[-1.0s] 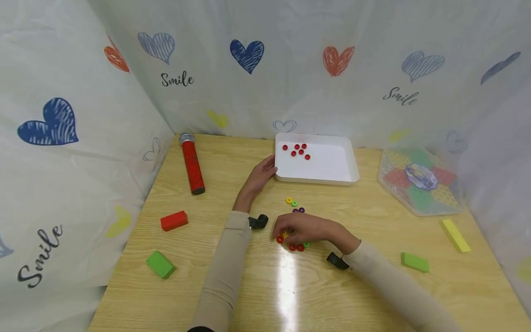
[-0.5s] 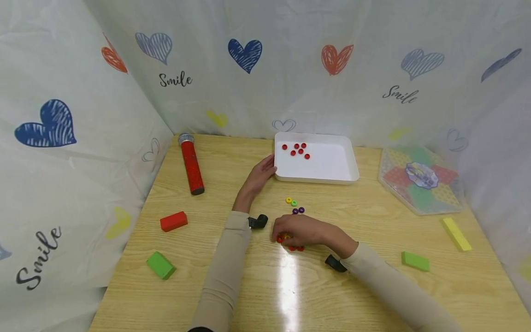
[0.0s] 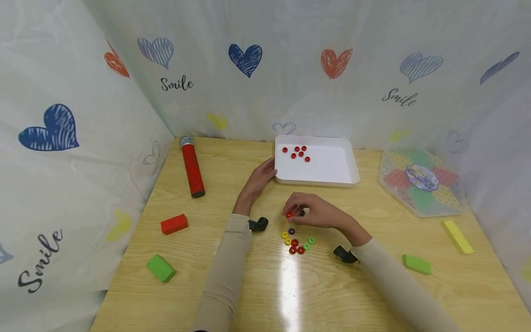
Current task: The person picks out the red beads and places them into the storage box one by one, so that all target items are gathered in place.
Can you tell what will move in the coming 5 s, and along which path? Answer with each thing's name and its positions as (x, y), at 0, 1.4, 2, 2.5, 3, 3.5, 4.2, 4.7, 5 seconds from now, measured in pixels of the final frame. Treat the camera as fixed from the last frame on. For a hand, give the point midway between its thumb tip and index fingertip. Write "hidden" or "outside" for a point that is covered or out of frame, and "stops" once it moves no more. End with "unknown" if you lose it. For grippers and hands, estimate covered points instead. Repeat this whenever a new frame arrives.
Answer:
red ring bead: (289, 215) (314, 144) (311, 151) stops
right hand: (285, 220) (312, 145) (309, 152) (307, 154) (309, 151) (304, 175) (295, 238) (294, 254) (293, 257)

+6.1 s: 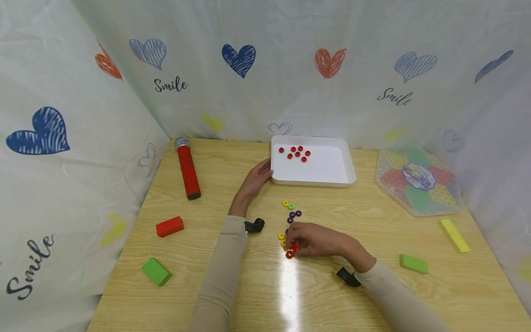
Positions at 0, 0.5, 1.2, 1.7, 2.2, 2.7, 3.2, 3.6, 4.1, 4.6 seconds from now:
red ring bead: (296, 248) (300, 244) (303, 196) (292, 162) (286, 149) stops
right hand: (290, 256) (294, 249) (299, 199) (290, 163) (284, 148) (286, 148) (289, 145) (291, 161) (289, 223) (290, 247)

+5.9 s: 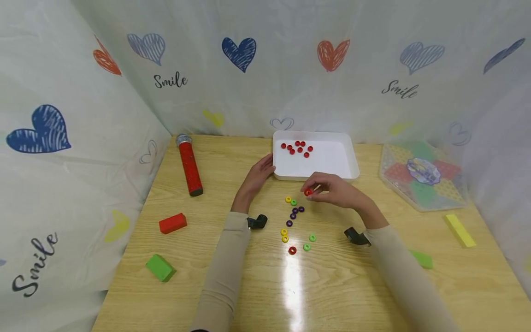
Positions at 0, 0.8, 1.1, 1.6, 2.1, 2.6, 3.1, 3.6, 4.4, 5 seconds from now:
red ring bead: (308, 192) (318, 136) (317, 134) (313, 142) stops
red ring bead: (292, 250) (292, 250) (292, 250) (292, 250) (292, 250) (292, 250) (292, 250) (292, 250) (293, 255) (299, 214)
right hand: (305, 195) (316, 136) (315, 135) (312, 144) (310, 146) (310, 148) (290, 205) (292, 245) (289, 262) (295, 219)

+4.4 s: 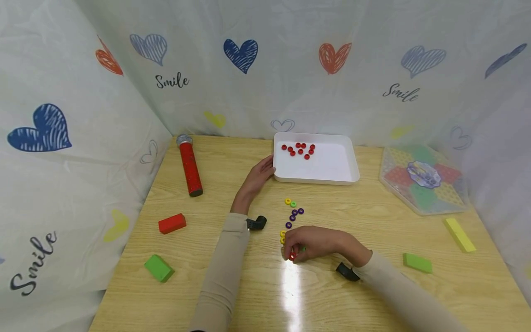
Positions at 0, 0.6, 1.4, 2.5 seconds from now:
red ring bead: (292, 256) (299, 216) (305, 153) (297, 150)
right hand: (288, 263) (295, 220) (300, 153) (294, 150)

